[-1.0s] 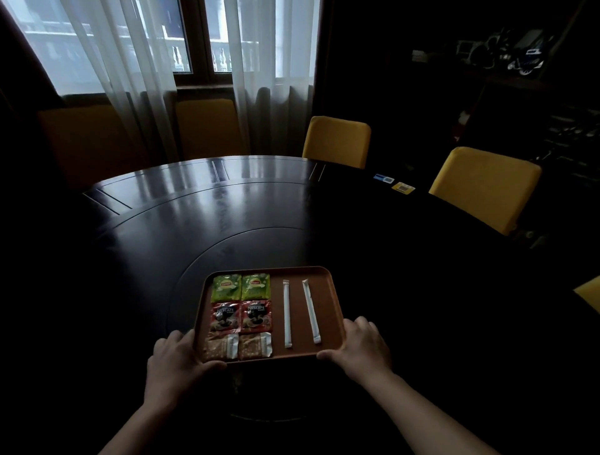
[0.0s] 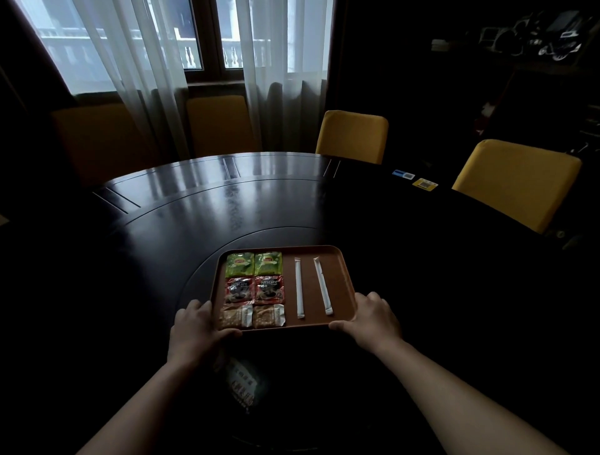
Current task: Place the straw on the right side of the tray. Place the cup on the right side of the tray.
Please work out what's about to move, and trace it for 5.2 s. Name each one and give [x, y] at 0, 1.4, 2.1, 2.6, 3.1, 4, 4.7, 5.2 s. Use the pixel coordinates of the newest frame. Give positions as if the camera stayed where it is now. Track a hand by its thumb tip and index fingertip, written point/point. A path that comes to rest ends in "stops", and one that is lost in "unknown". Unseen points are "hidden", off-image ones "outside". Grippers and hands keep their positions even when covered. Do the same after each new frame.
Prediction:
left hand: [239, 333]/[216, 317] outside outside outside outside outside outside outside
right hand: [329, 320]/[354, 299] outside unknown

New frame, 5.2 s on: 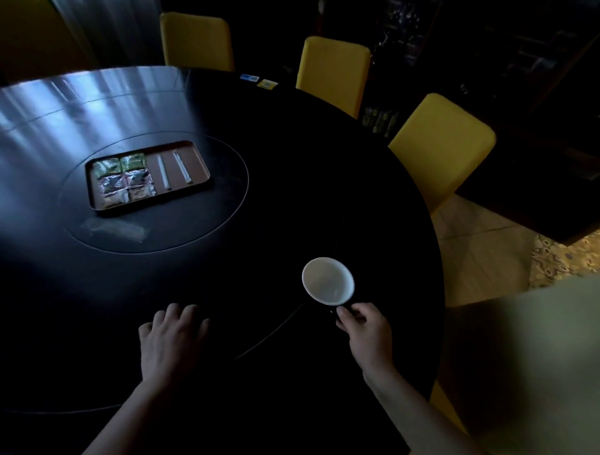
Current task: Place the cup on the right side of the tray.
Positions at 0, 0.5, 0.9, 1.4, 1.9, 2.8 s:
black cup with white interior: [328, 283] [255, 210] [235, 167] [225, 158] [221, 153] [217, 148]
left hand: [207, 322]/[198, 315] [186, 239]/[175, 222] [183, 233]/[170, 224] [183, 231]/[174, 230] [185, 234]/[174, 228] [183, 229]/[167, 215]
right hand: [340, 310]/[345, 310] [266, 221]/[268, 222] [242, 174]/[245, 181] [225, 163]/[236, 174] [223, 162]/[227, 167] [218, 159]/[221, 164]

